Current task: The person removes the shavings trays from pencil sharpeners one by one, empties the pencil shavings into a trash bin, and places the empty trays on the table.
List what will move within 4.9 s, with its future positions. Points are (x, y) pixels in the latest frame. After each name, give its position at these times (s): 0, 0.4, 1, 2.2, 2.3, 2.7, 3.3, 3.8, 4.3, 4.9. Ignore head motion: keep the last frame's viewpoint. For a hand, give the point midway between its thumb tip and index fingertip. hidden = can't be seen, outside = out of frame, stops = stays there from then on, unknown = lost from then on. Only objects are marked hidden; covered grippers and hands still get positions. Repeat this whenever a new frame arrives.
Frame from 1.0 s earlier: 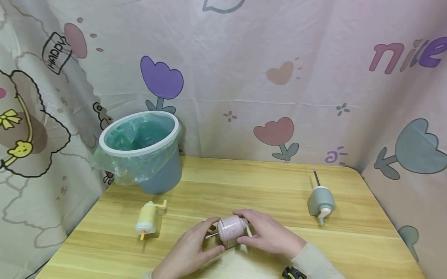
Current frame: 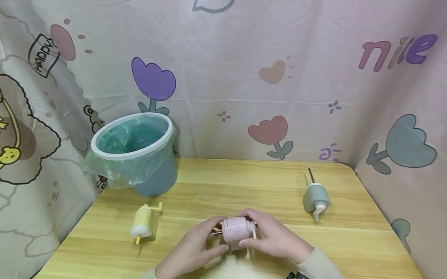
pink pencil sharpener: (237, 232) (241, 231) (250, 231) (264, 233) (264, 233) (260, 234) stops
clear shavings tray: (235, 245) (239, 246) (247, 246) (258, 250) (257, 250) (254, 251) stops
left hand: (226, 236) (232, 236) (238, 235) (251, 241) (250, 241) (247, 245) (246, 245) (245, 244) stops
right hand: (233, 233) (240, 235) (250, 237) (263, 237) (262, 238) (259, 239) stops

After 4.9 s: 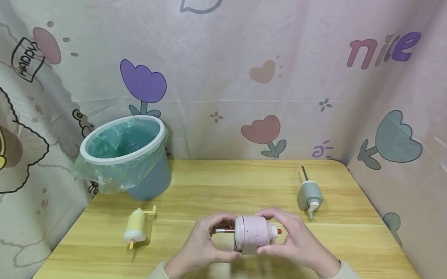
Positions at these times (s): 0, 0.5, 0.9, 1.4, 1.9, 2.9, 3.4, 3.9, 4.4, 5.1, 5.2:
pink pencil sharpener: (253, 233) (251, 234) (251, 234) (249, 233) (248, 233) (246, 230) (247, 230) (247, 228) (249, 228) (252, 223) (253, 222)
clear shavings tray: (247, 250) (247, 248) (245, 248) (243, 247) (239, 246) (233, 240) (232, 239) (231, 236) (231, 234) (228, 231) (227, 231)
left hand: (239, 241) (239, 241) (239, 240) (237, 241) (235, 242) (229, 240) (226, 240) (223, 239) (222, 238) (216, 235) (215, 235)
right hand: (252, 238) (251, 237) (251, 236) (251, 236) (251, 237) (251, 234) (252, 234) (252, 232) (254, 231) (257, 227) (258, 226)

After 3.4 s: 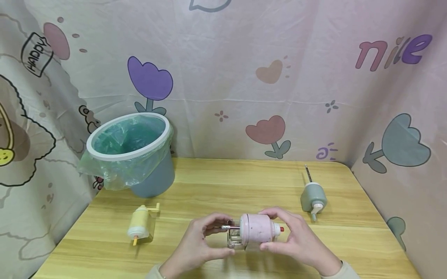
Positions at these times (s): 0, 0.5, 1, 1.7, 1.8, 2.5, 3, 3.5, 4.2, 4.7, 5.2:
pink pencil sharpener: (257, 230) (257, 228) (259, 228) (262, 223) (262, 222) (259, 221) (257, 224) (254, 224) (242, 226) stops
clear shavings tray: (235, 239) (235, 236) (234, 234) (231, 230) (231, 230) (229, 231) (226, 232) (220, 232) (205, 224) (179, 205) (159, 186)
left hand: (230, 239) (227, 238) (225, 237) (220, 234) (219, 234) (218, 238) (215, 237) (209, 237) (194, 230) (166, 212) (143, 192)
right hand: (256, 234) (256, 232) (258, 231) (261, 227) (262, 227) (259, 224) (257, 226) (255, 223) (245, 202) (218, 181) (187, 166)

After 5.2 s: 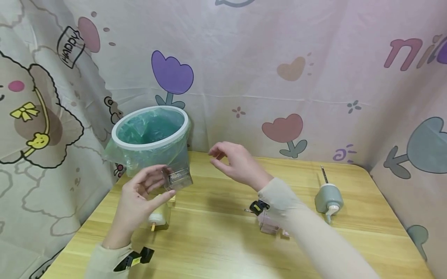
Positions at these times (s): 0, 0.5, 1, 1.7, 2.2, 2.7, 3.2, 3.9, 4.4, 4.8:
clear shavings tray: (178, 177) (160, 162) (145, 149) (137, 140) (139, 135) (142, 130) (150, 130) hidden hidden hidden
blue trash bin with green liner: (156, 146) (156, 146) (156, 146) (155, 144) (162, 146) stops
left hand: (163, 182) (144, 166) (127, 153) (120, 143) (123, 138) (129, 131) (139, 131) (147, 128) (158, 128) (161, 129)
right hand: (205, 159) (182, 145) (174, 139) (164, 138) (172, 138) (176, 139) stops

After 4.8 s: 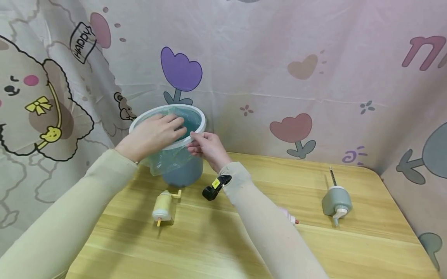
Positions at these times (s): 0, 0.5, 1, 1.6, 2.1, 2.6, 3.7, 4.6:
clear shavings tray: hidden hidden hidden (158, 119) (174, 132) (218, 184) (239, 216) (242, 219)
left hand: (169, 126) (168, 129) (159, 122) (147, 120) (162, 133) (204, 187) (230, 221) (232, 223)
right hand: (185, 137) (185, 137) (184, 137) (194, 142) (227, 160) (267, 191) (276, 217) (275, 217)

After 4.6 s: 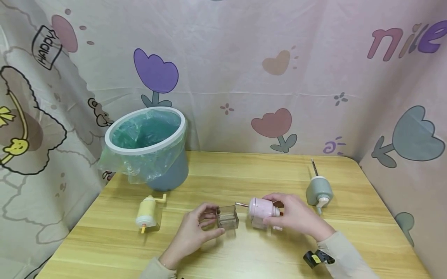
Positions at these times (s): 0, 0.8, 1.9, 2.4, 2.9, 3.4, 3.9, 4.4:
pink pencil sharpener: (262, 212) (261, 214) (255, 222) (252, 221) (250, 221) (249, 221) (249, 222) (253, 213)
clear shavings tray: (227, 218) (235, 220) (238, 227) (238, 228) (242, 232) (243, 233) (243, 232) (248, 220)
left hand: (217, 223) (224, 224) (229, 226) (231, 227) (235, 228) (235, 229) (235, 228) (224, 224)
right hand: (259, 213) (256, 214) (250, 219) (248, 220) (245, 221) (243, 221) (244, 220) (249, 210)

